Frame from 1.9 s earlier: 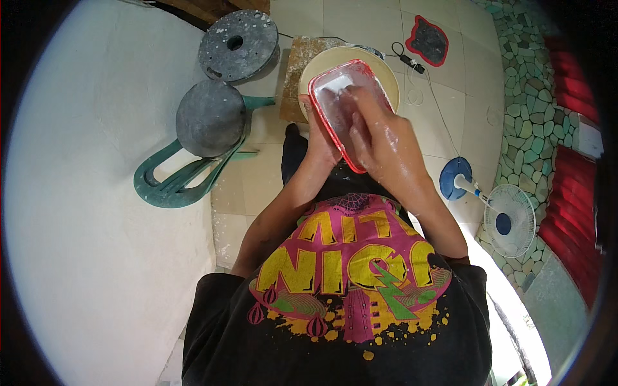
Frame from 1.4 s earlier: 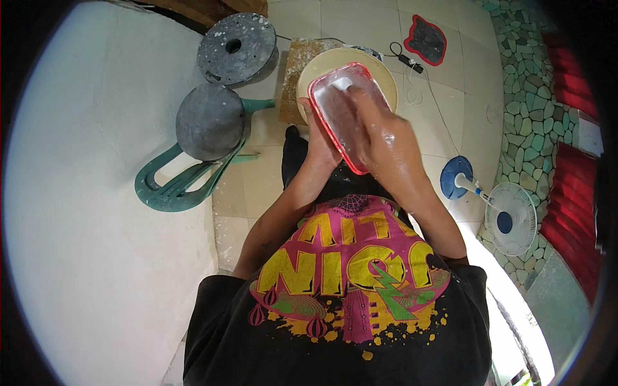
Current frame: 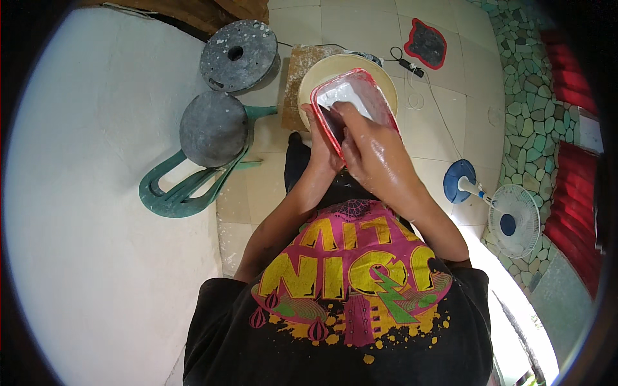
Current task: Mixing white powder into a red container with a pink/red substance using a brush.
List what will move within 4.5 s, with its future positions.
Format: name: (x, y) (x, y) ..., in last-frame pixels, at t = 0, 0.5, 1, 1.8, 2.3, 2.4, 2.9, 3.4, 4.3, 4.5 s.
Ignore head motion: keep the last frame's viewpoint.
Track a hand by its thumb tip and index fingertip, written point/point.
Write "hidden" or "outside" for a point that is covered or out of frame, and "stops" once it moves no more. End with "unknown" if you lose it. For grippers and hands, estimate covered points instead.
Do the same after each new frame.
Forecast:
red plastic putty scraper: (336, 124) (346, 123) (337, 126) (339, 131) (343, 125) (350, 124) (348, 128) (344, 128) (342, 126) (334, 130)
right hand: (355, 133)/(347, 102) (359, 141)/(355, 108) (357, 145)/(352, 110) (358, 149)/(350, 115) (356, 133)/(353, 107) (362, 134)/(358, 105) (363, 147)/(359, 113) (360, 144)/(354, 112) (360, 144)/(353, 115) (352, 144)/(342, 117)

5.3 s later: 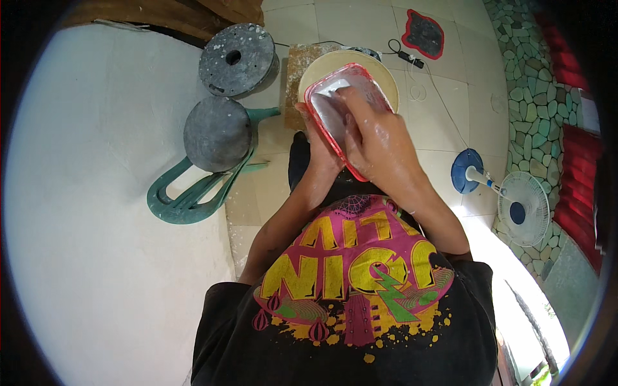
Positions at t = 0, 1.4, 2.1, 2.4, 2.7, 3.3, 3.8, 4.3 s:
red rectangular plastic container: (348, 115) (344, 111) (333, 108) (312, 100) (287, 90) (277, 90) (277, 76) (292, 64)
red plastic putty scraper: (338, 116) (339, 120) (336, 103) (301, 101) (257, 88) (262, 78) (287, 57) (292, 67)
left hand: (295, 106)/(333, 87) (291, 102)/(333, 79) (280, 90)/(324, 71) (258, 82)/(305, 64) (237, 71)/(284, 59) (238, 66)/(277, 56) (238, 54)/(283, 43) (287, 51)/(308, 43)
right hand: (355, 131)/(344, 101) (359, 134)/(348, 104) (350, 119)/(342, 83) (321, 117)/(313, 79) (268, 96)/(266, 68) (271, 88)/(276, 69) (299, 68)/(304, 36) (386, 60)/(384, 59)

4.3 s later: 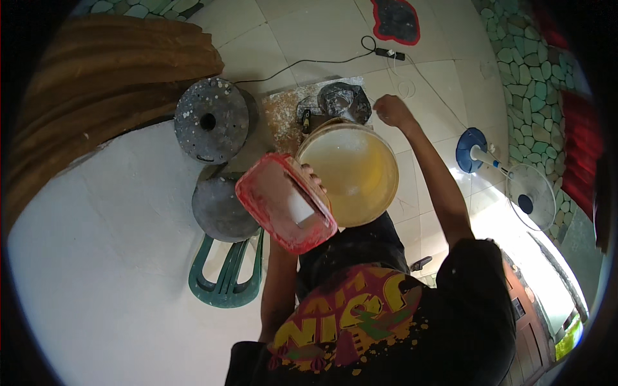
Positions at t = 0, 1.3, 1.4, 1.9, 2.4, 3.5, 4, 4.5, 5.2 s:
red rectangular plastic container: (286, 204) (329, 178) (328, 182) (324, 212) (317, 235) (311, 237) (318, 236) (316, 231) (321, 228)
red plastic putty scraper: (288, 208) (323, 182) (317, 194) (343, 216) (330, 240) (322, 243) (320, 269) (309, 266) (305, 265)
left hand: (274, 186)/(292, 165) (310, 164)/(335, 144) (304, 174)/(328, 151) (273, 206)/(302, 176) (263, 230)/(296, 197) (262, 233)/(292, 202) (267, 227)/(299, 202) (265, 225)/(295, 198) (272, 233)/(295, 204)
right hand: (375, 109)/(371, 106) (357, 105)/(356, 100) (363, 107)/(360, 102) (328, 223)/(318, 207) (315, 260)/(306, 244) (309, 269)/(298, 254) (318, 269)/(320, 249) (321, 270)/(316, 257) (323, 274)/(315, 262)

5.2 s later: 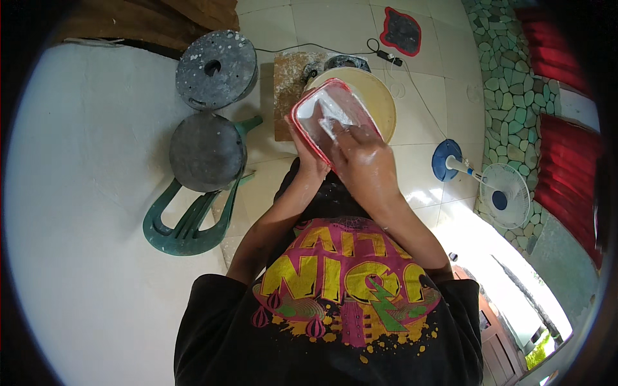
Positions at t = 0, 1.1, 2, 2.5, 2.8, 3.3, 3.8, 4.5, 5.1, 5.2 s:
red rectangular plastic container: (334, 124) (339, 130) (336, 130) (333, 130) (339, 125) (333, 133) (336, 130) (339, 133) (348, 123) (350, 124)
red plastic putty scraper: (323, 133) (332, 140) (333, 139) (342, 131) (326, 136) (338, 131) (331, 135) (335, 136) (344, 135) (337, 144)
left hand: (283, 118)/(312, 98) (294, 118)/(322, 101) (289, 114)/(320, 100) (296, 110)/(324, 95) (293, 110)/(326, 96) (290, 110)/(326, 96) (285, 110)/(324, 101) (293, 108)/(331, 99) (300, 106)/(334, 98) (303, 107)/(339, 98)
right hand: (340, 149)/(337, 128) (349, 153)/(347, 138) (346, 149)/(347, 137) (352, 141)/(355, 131) (337, 145)/(338, 134) (347, 138)/(350, 128) (340, 149)/(341, 139) (348, 149)/(351, 139) (347, 154)/(350, 138) (346, 156)/(348, 139)

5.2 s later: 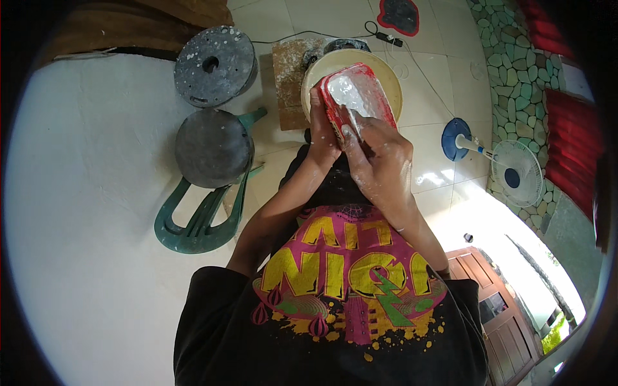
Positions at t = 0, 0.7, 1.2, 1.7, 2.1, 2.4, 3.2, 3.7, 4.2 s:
red rectangular plastic container: (356, 104) (354, 112) (344, 109) (357, 111) (356, 114) (357, 111) stops
red plastic putty scraper: (345, 124) (385, 111) (369, 105) (358, 110) (362, 107) (353, 114) (362, 110) (363, 104) (351, 112)
right hand: (354, 136)/(356, 118) (398, 119)/(397, 107) (378, 120)/(379, 101) (370, 119)/(374, 108) (370, 121)/(373, 109) (365, 128)/(366, 117) (372, 118)/(378, 116) (369, 113)/(375, 110) (363, 127)/(365, 115)

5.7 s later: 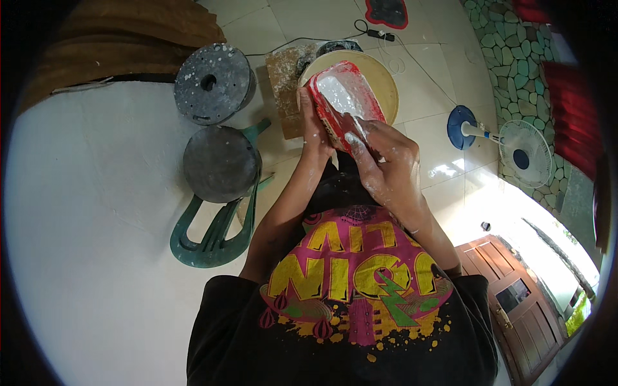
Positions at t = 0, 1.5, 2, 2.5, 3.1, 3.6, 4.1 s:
red rectangular plastic container: (347, 104) (329, 133) (331, 137) (334, 133) (340, 127) (356, 123) (358, 128)
red plastic putty scraper: (344, 128) (373, 135) (389, 145) (401, 144) (422, 130) (395, 107) (404, 114)
left hand: (297, 90)/(325, 79) (299, 111)/(318, 93) (296, 106)/(316, 93) (296, 97)/(330, 86) (303, 86)/(347, 85) (308, 81)/(345, 81) (308, 86)/(350, 88)
right hand: (361, 141)/(354, 120) (410, 143)/(385, 141) (427, 161)/(407, 158) (432, 173)/(416, 159) (441, 158)/(436, 147) (404, 113)/(411, 98) (401, 120)/(414, 110)

